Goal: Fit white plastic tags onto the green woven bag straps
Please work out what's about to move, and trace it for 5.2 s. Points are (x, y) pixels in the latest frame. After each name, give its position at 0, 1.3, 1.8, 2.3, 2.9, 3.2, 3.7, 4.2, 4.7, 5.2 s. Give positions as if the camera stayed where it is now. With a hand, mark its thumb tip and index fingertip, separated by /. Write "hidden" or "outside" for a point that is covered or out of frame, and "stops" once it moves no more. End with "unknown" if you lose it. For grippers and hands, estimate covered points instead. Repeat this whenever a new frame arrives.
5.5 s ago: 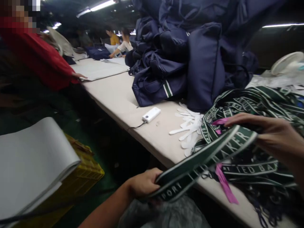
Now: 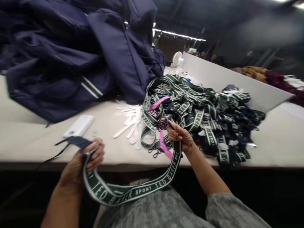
green woven bag strap: (135, 192) (129, 197) (129, 164) (145, 154) (127, 156) (121, 156) (129, 137) (96, 141) (111, 154) (91, 176)
left hand: (99, 146)/(99, 146) (133, 159)/(133, 161) (108, 172)/(125, 172) (126, 179)/(153, 192) (85, 209)/(82, 217) unknown
right hand: (175, 127)/(165, 123) (118, 167)/(116, 157) (148, 106)/(143, 108) (153, 86)/(142, 92) (167, 96)/(166, 100) (162, 99)/(161, 104) (162, 86)/(157, 92) (59, 89)/(83, 99) (77, 72)/(94, 87) (104, 125)/(112, 123)

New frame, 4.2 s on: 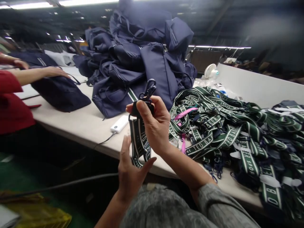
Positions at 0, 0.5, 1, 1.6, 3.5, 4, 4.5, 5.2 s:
green woven bag strap: (140, 132) (146, 144) (130, 158) (123, 167) (133, 149) (156, 151) (164, 159) (159, 165)
left hand: (153, 158)/(127, 138) (156, 162)/(162, 161) (134, 171)/(135, 164) (127, 146)/(131, 150) (133, 148)/(142, 151) unknown
right hand: (138, 99)/(142, 104) (142, 89)/(146, 97) (141, 124)/(145, 124) unknown

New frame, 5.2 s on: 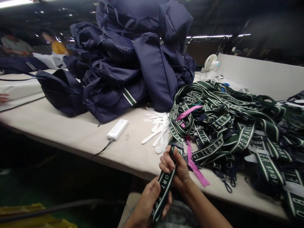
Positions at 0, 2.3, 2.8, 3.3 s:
green woven bag strap: (165, 182) hidden hidden (119, 173)
white plastic tag: hidden (156, 131) (156, 133) (147, 119)
right hand: (175, 149)/(167, 153) (155, 131)/(155, 128) (158, 131)/(158, 132) (146, 122)/(150, 125)

